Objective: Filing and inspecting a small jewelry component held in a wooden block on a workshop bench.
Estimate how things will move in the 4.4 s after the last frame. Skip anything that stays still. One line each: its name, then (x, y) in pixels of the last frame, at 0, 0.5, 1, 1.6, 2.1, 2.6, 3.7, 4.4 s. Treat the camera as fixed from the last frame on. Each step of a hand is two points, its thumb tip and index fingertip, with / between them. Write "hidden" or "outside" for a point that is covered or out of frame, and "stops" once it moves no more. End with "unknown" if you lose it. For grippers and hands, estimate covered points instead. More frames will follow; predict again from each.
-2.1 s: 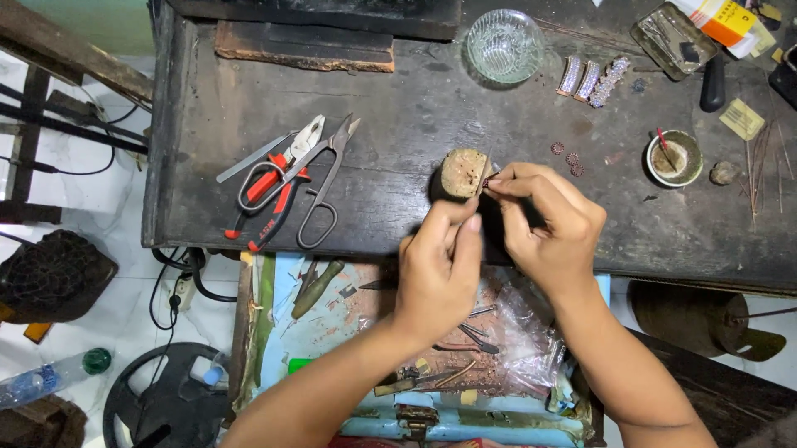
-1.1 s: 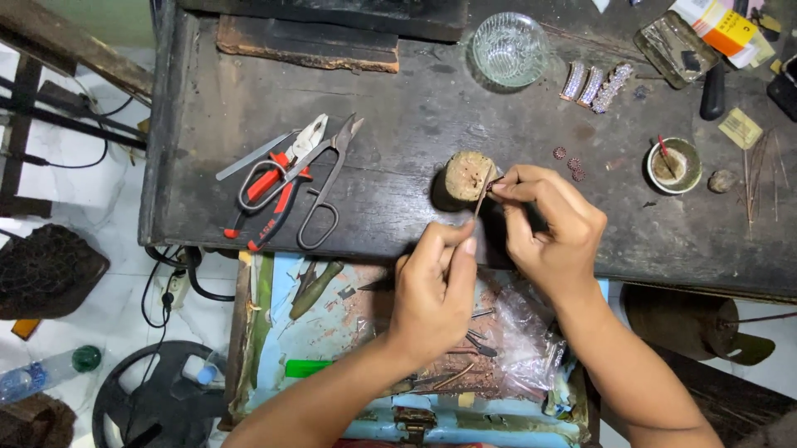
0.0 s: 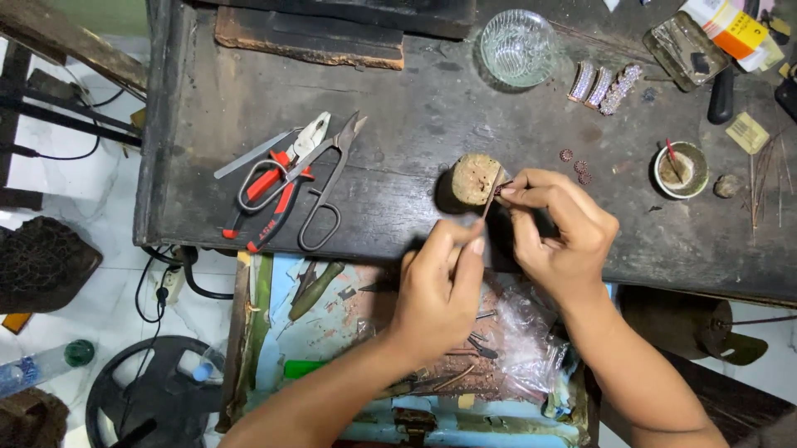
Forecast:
thin metal needle file: (491, 197) (497, 176) (491, 188) (497, 172) (498, 174) (489, 199) (493, 172) (489, 187)
left hand: (471, 241)/(484, 239) (480, 214)/(494, 209) (476, 230)/(492, 228) (484, 215)/(496, 210) (486, 211)/(497, 205) (469, 249)/(483, 252) (478, 212)/(488, 206) (472, 233)/(484, 226)

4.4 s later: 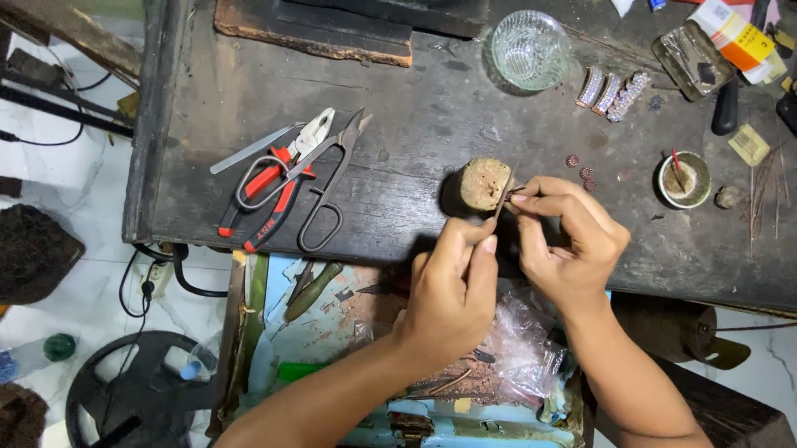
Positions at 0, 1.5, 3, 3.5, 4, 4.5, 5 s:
thin metal needle file: (503, 197) (513, 194) (514, 191) (514, 190) (515, 187) (516, 192) (518, 183)
left hand: (484, 243)/(496, 236) (494, 229)/(508, 223) (492, 233)/(504, 227) (496, 234)/(507, 228) (498, 234)/(510, 228) (502, 234)/(510, 230) (504, 218)/(514, 214)

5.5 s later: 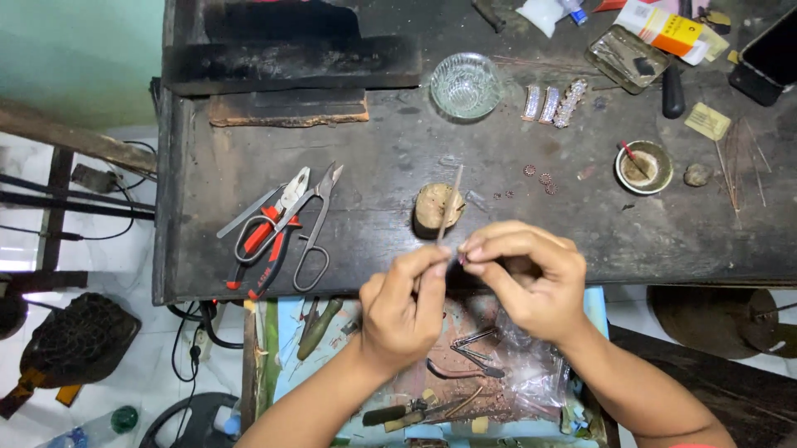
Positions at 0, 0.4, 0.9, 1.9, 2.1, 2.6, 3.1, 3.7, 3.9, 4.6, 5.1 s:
thin metal needle file: (448, 210) (471, 230) (470, 234) (476, 235) (476, 235) (474, 233) (441, 223) (446, 229) (446, 222) (453, 204) (447, 219)
small copper jewelry component: (462, 256) (473, 289) (473, 292) (475, 291) (474, 292) (470, 288) (462, 212) (456, 215) stops
left hand: (439, 261)/(452, 247) (454, 302)/(454, 284) (457, 304)/(455, 286) (463, 303)/(456, 284) (464, 302)/(456, 283) (459, 296)/(454, 282) (431, 271)/(436, 254) (437, 271)/(443, 250) (432, 268)/(442, 252) (444, 243)/(453, 234) (435, 265)/(447, 257)
right hand: (463, 257)/(469, 261) (478, 289)/(483, 286) (476, 291)/(481, 286) (482, 293)/(485, 284) (482, 295)/(486, 284) (478, 290)/(476, 285) (470, 213)/(470, 216) (461, 217)/(466, 216) stops

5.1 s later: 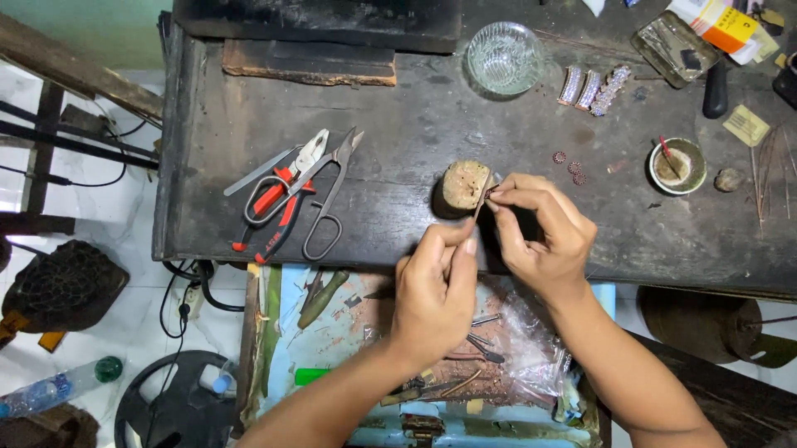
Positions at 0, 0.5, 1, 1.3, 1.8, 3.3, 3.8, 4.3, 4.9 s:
thin metal needle file: (482, 198) (487, 187) (487, 181) (486, 180) (478, 199) (479, 199) (483, 175) (471, 213) (479, 196)
left hand: (464, 245)/(476, 238) (474, 228)/(482, 221) (478, 220)/(485, 213) (479, 222)/(486, 218) (467, 247)/(477, 245) (471, 254)/(480, 249) (479, 212)/(486, 204) (462, 259)/(474, 252) (471, 242)/(482, 233)

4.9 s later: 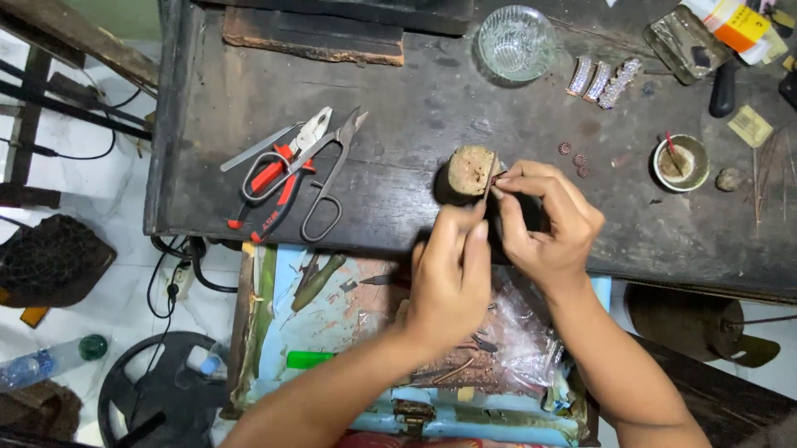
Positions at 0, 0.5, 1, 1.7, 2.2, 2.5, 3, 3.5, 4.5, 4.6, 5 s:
thin metal needle file: (488, 183) (489, 174) (487, 187) (489, 174) (474, 192) (484, 181) (494, 166) (493, 176) (489, 183) (496, 165) (493, 169)
left hand: (477, 230)/(488, 221) (482, 219)/(491, 213) (472, 238)/(482, 232) (479, 215)/(488, 211) (463, 246)/(468, 236) (469, 232)/(478, 224) (477, 200)/(493, 191) (471, 215)/(485, 207) (474, 228)/(488, 220) (476, 229)/(490, 221) (481, 209)/(493, 201)

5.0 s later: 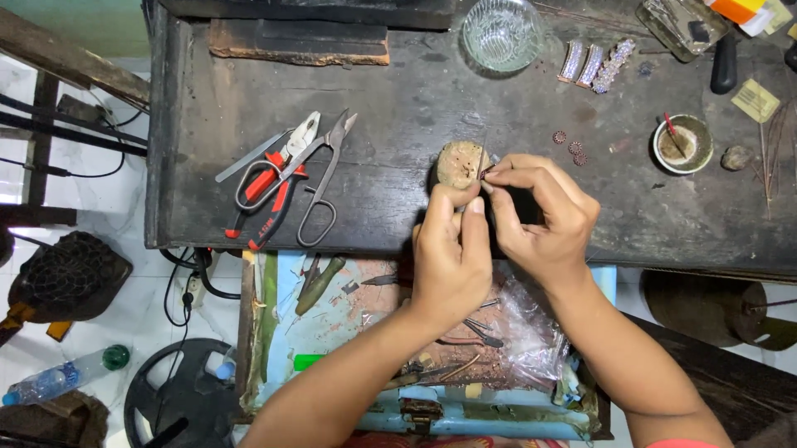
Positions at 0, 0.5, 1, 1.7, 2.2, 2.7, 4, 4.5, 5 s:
thin metal needle file: (481, 163) (463, 168) (466, 186) (468, 168) (470, 169) (474, 165) (482, 170) stops
left hand: (470, 205)/(483, 196) (453, 207)/(466, 197) (455, 242)/(464, 235) (456, 216)/(471, 206) (457, 217)/(472, 205) (455, 208)/(471, 200) (461, 212)/(476, 205) (470, 205)/(484, 197) (470, 208)/(482, 199)

